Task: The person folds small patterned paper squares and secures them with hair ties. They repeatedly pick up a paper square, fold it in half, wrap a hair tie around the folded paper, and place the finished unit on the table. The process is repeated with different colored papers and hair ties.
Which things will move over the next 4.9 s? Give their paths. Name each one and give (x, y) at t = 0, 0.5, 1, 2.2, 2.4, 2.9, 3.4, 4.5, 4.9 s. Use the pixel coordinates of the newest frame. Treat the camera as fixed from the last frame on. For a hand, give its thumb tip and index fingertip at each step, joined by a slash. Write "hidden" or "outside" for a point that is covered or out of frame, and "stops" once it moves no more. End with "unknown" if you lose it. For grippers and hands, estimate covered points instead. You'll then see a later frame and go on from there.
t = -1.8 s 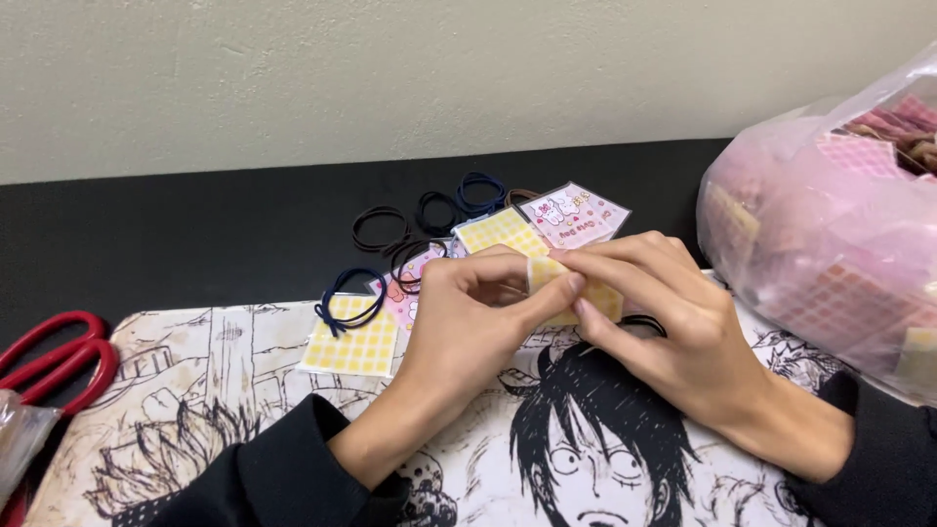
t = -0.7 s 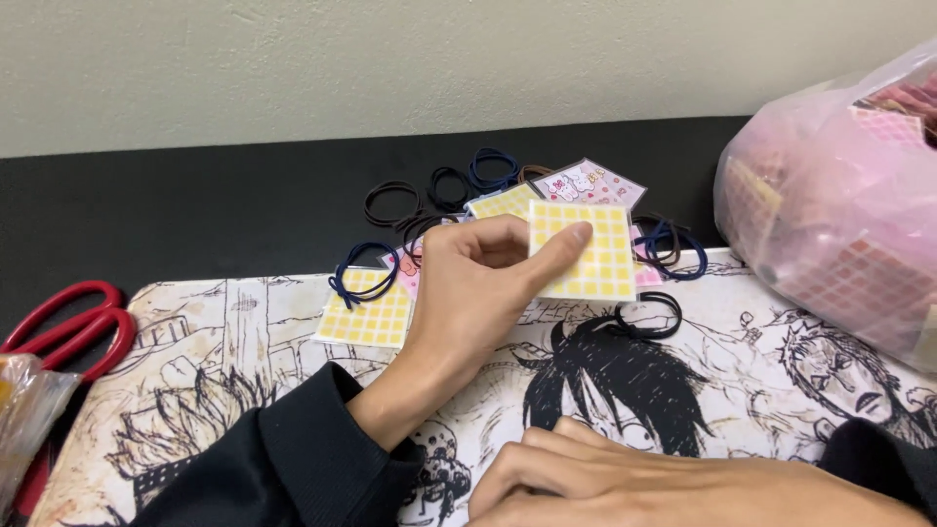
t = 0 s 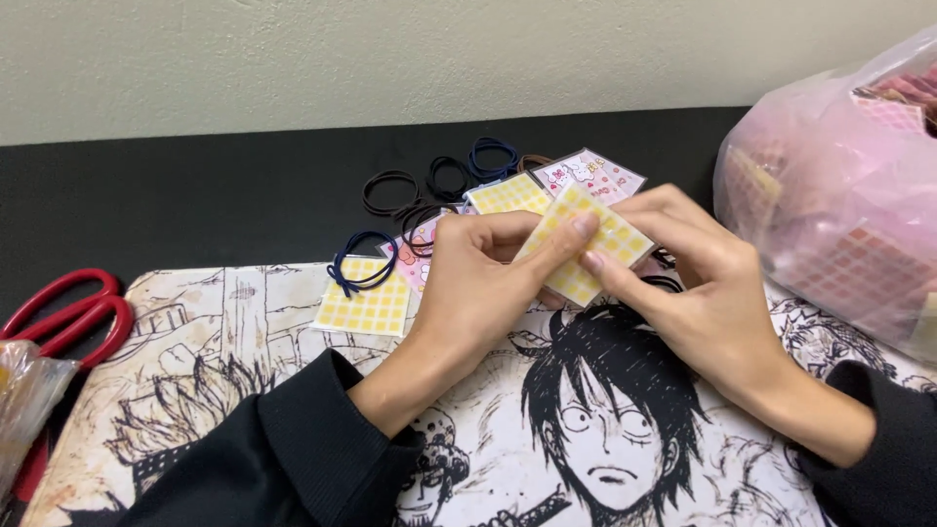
yellow checkered packet: (583, 244) (587, 233) (572, 227) (597, 168) (564, 200) (581, 226) (582, 232) (584, 216) (596, 211)
left hand: (594, 223)/(602, 250) (599, 247)/(600, 246) (592, 231)/(601, 255) (532, 168)/(552, 191) (578, 222)/(583, 215) (599, 255)/(615, 266) (593, 247)/(608, 242) (587, 222)/(599, 241) (599, 254)/(621, 223)
right hand: (594, 258)/(590, 231) (615, 232)/(623, 186) (601, 249)/(598, 211) (648, 223)/(633, 186) (641, 238)/(594, 211) (601, 250)/(591, 220) (601, 251)/(593, 236) (618, 239)/(609, 209) (614, 250)/(605, 221)

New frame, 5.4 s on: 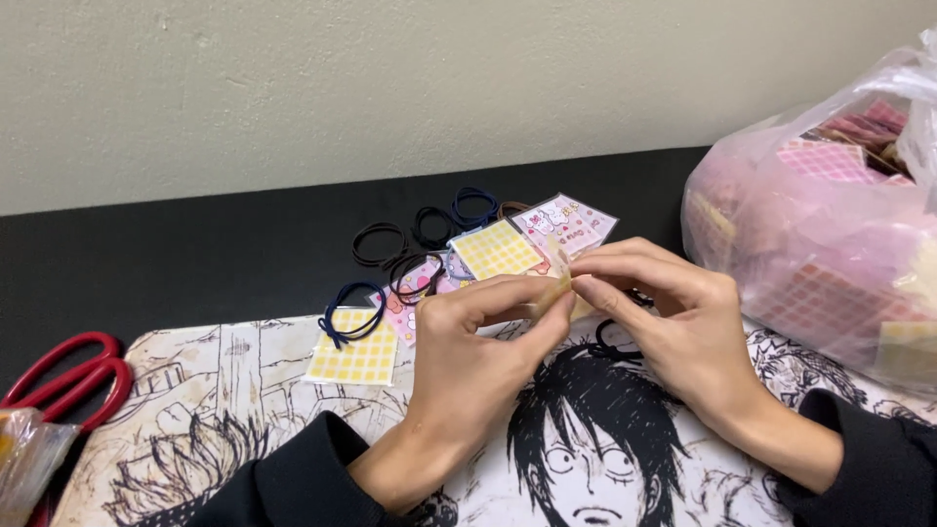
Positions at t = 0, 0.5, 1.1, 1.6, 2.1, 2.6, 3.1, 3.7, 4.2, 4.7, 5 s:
yellow checkered packet: (556, 285) (551, 277) (565, 274) (547, 259) (510, 298) (503, 287) (484, 275) (499, 281) stops
black hair tie: (619, 338) (619, 338) (619, 338) (619, 338) (619, 338) (603, 353) (518, 309) (546, 285) (549, 285) (553, 287) (564, 281)
left hand: (570, 300)/(575, 292) (567, 299)/(579, 290) (564, 296)/(572, 275) (543, 281)/(550, 250) (554, 285)/(568, 266) (554, 282)/(548, 260) (525, 263)/(526, 248) (543, 266)/(546, 296) (537, 270)/(546, 286) (552, 274)/(542, 252) (551, 285)/(539, 250)
right hand: (585, 284)/(573, 273) (581, 290)/(571, 275) (593, 278)/(585, 267) (614, 254)/(606, 252) (608, 270)/(596, 272) (591, 374)/(611, 369) (529, 297)/(521, 278) (551, 265)/(552, 241) (549, 265)/(550, 253) stops

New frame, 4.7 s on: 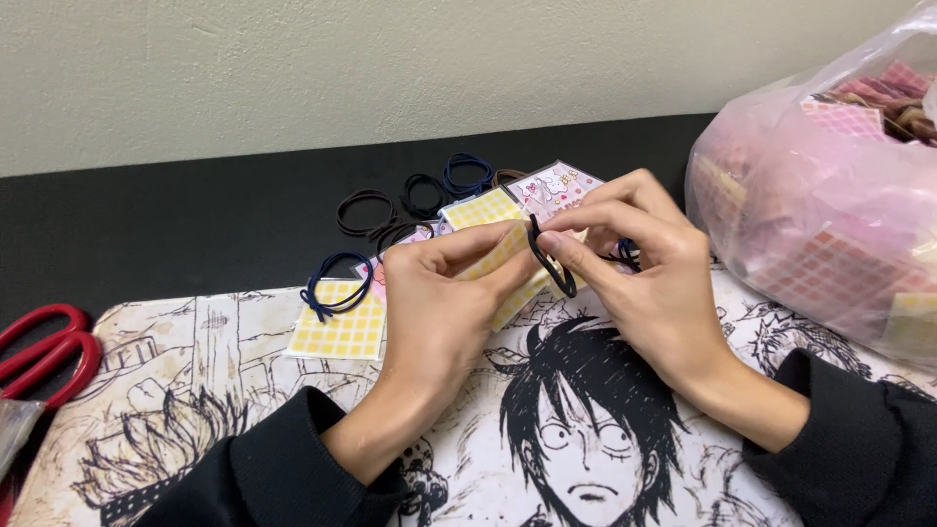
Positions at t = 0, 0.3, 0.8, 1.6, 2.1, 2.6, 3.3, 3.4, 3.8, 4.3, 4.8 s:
yellow checkered packet: (498, 252) (500, 254) (495, 247) (540, 226) (553, 229) (559, 229) (549, 253) (549, 272) (542, 268) (548, 259) (557, 253)
black hair tie: (552, 259) (563, 253) (568, 239) hidden hidden hidden hidden hidden hidden hidden hidden
left hand: (551, 245)/(541, 223) (550, 257)/(537, 221) (551, 252)/(546, 225) (536, 230)/(536, 214) (542, 235)/(544, 210) (529, 228)/(519, 214) (568, 278)/(553, 216) (569, 268)/(565, 224) (546, 243)/(557, 233) (533, 227)/(557, 244) (554, 255)/(559, 231)
right hand: (547, 238)/(545, 224) (553, 235)/(548, 222) (557, 239)/(543, 241) (572, 224)/(552, 211) (560, 239)/(536, 219) (555, 249)/(535, 220) (577, 228)/(569, 204) (567, 235)/(557, 214) (577, 228)/(567, 216) (592, 217)/(569, 213) (614, 191)/(570, 205)

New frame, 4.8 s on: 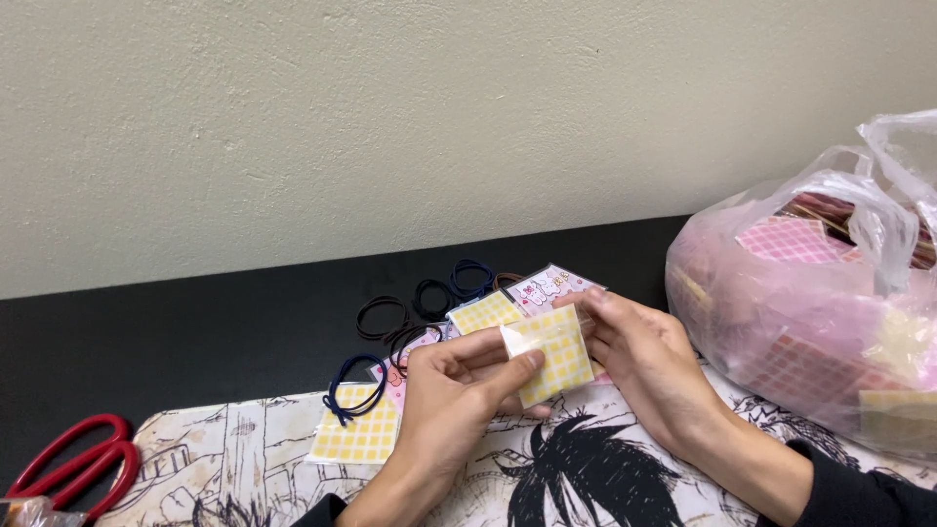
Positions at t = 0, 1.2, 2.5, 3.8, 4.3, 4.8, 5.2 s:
yellow checkered packet: (548, 354) (539, 346) (535, 343) (830, 239) (811, 229) stops
yellow checkered packet: (485, 315) (485, 315) (485, 315) (485, 315) (485, 315) (506, 318) (500, 324)
left hand: (544, 358)/(549, 334) (531, 343)/(536, 328) (522, 330)/(539, 320) (851, 279)/(785, 143) (599, 334)/(600, 291) (556, 375)/(566, 355) (546, 364)/(556, 333)
right hand: (594, 296)/(559, 306) (557, 332)/(549, 319) (569, 319)/(561, 310) (818, 213)/(814, 219) outside (576, 330)/(562, 294) (572, 350)/(562, 335)

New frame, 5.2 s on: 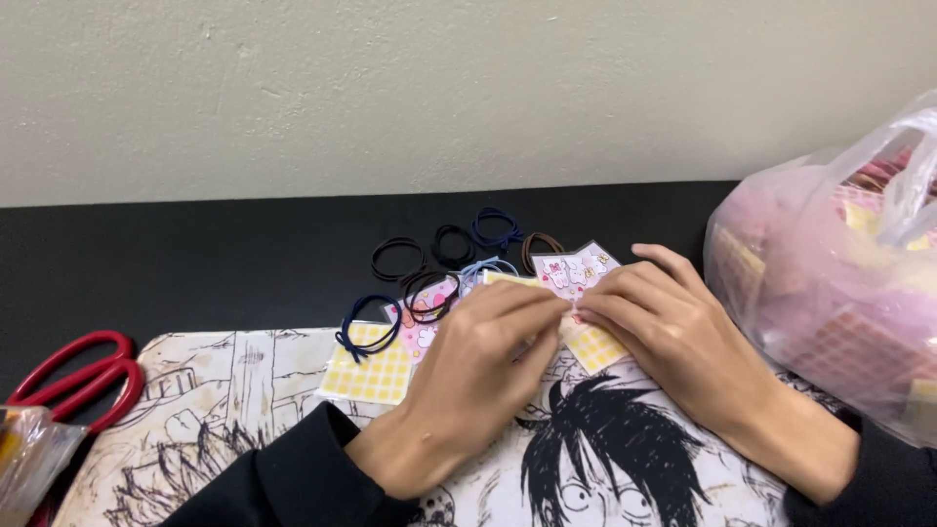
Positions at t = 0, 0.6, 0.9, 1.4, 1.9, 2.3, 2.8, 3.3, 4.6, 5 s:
red-pink checkered packet: hidden (556, 308) (534, 278) (538, 282) (550, 289) (557, 294) (569, 327) (566, 312) (563, 301) (543, 309)
pink bunny-print packet: (577, 274) (595, 286) stops
left hand: (561, 338)/(576, 307) (587, 325)/(598, 308) (552, 294)/(556, 283) (557, 290)/(559, 290) (567, 297)/(564, 305) (566, 301)/(568, 292) (597, 322)/(602, 336) (608, 343)/(587, 359) (575, 317)/(584, 262) (576, 304)/(595, 282)
right hand: (589, 326)/(580, 309) (604, 299)/(602, 283) (574, 410)/(544, 381) outside outside (555, 428)/(539, 422) (597, 323)/(594, 272) (599, 321)/(586, 294) (630, 278)/(618, 276) (624, 281)/(612, 279)

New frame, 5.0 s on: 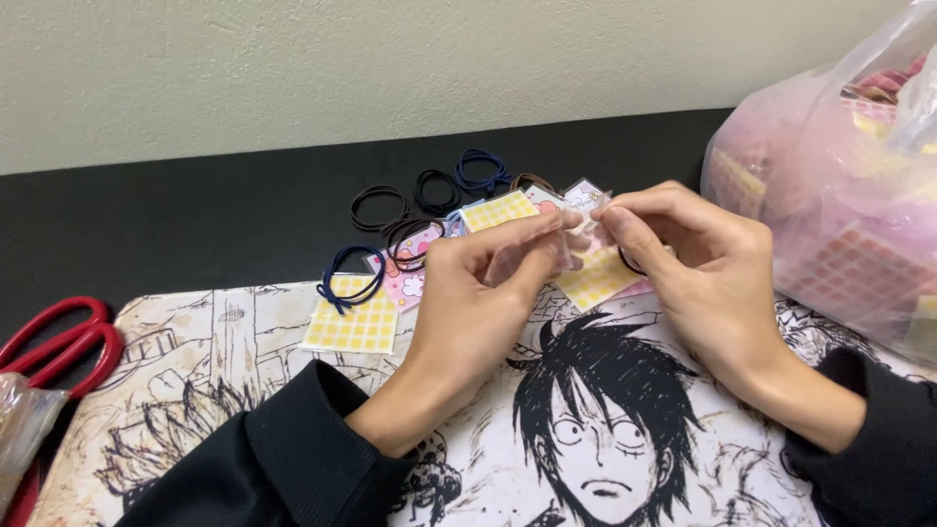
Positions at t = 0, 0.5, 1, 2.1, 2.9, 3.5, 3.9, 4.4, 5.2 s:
red-pink checkered packet: (530, 249) (514, 243) (512, 242) (506, 241) (513, 243) (536, 260) (533, 258) (509, 244) (507, 243)
dark brown hair tie: (637, 258) (637, 258) (650, 282) hidden (572, 307) (596, 287) (598, 278) (562, 241) (570, 238)
left hand: (563, 240)/(583, 216) (559, 240)/(561, 225) (557, 240)/(565, 239) (553, 237)/(560, 232) (559, 242)/(565, 238) (586, 269)/(584, 239) (585, 264)/(584, 234) (565, 236)/(559, 220) (565, 246)/(551, 199)
right hand: (615, 214)/(602, 213) (614, 234)/(611, 220) (644, 268)/(652, 251) unknown

